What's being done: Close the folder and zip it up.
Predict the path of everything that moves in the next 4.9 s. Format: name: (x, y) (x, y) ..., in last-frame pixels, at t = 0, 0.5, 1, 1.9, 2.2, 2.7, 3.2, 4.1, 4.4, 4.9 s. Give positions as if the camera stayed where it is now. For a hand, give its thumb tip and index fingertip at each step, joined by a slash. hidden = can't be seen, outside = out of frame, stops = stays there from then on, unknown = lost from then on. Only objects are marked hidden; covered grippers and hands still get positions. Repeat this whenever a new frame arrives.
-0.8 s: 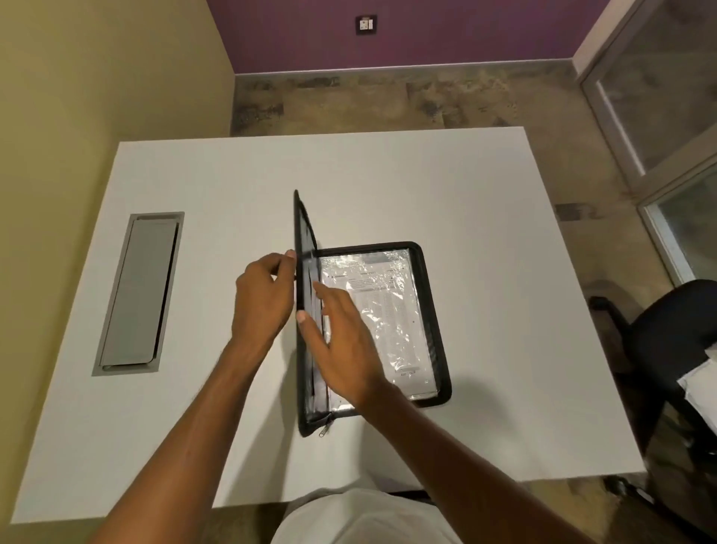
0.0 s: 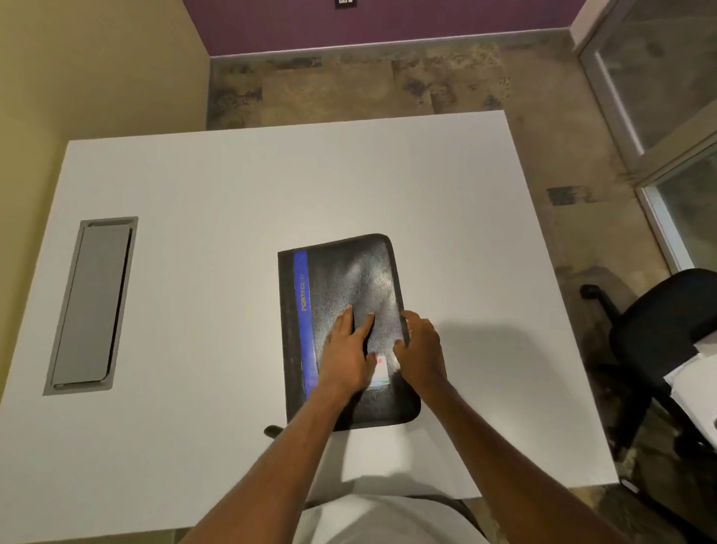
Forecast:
left hand: (376, 353)/(369, 311) (348, 363)/(351, 330) (267, 432)/(274, 422) (279, 448)/(286, 454) (283, 446)/(283, 456) (278, 447)/(274, 457) (286, 447)/(291, 433) (380, 430)/(418, 388) (383, 427)/(418, 385) (392, 411)/(416, 386)
right hand: (400, 344)/(403, 315) (395, 363)/(397, 332) (314, 444)/(316, 452) (289, 457)/(296, 446) (293, 450)/(294, 452) (324, 441)/(324, 447) (398, 431)/(395, 431) (418, 429)/(414, 426) (430, 399)/(428, 399) (421, 339)/(419, 340)

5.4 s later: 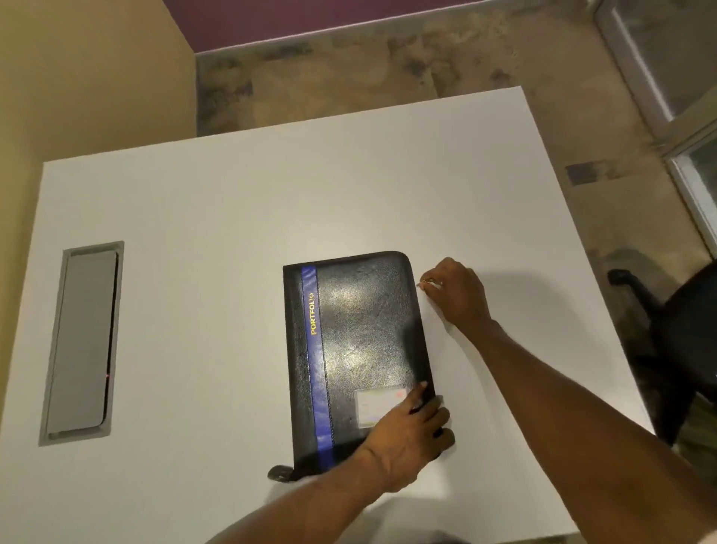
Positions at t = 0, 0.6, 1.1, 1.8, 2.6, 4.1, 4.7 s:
black zip portfolio folder with blue stripe: (358, 357) (357, 353) (357, 354) (355, 353) (347, 347) (351, 354) (238, 288)
left hand: (414, 447)/(432, 428) (382, 306)/(374, 275) (350, 269)/(338, 260) (333, 272)/(318, 250) (279, 275)/(269, 259) (306, 375)/(289, 361) (194, 307)/(178, 295)
right hand: (424, 284)/(423, 286) (411, 257)/(410, 258) (406, 250)/(402, 248) (340, 248)/(338, 247) (294, 253)/(289, 255) (396, 372)/(417, 346) (281, 302)/(302, 280)

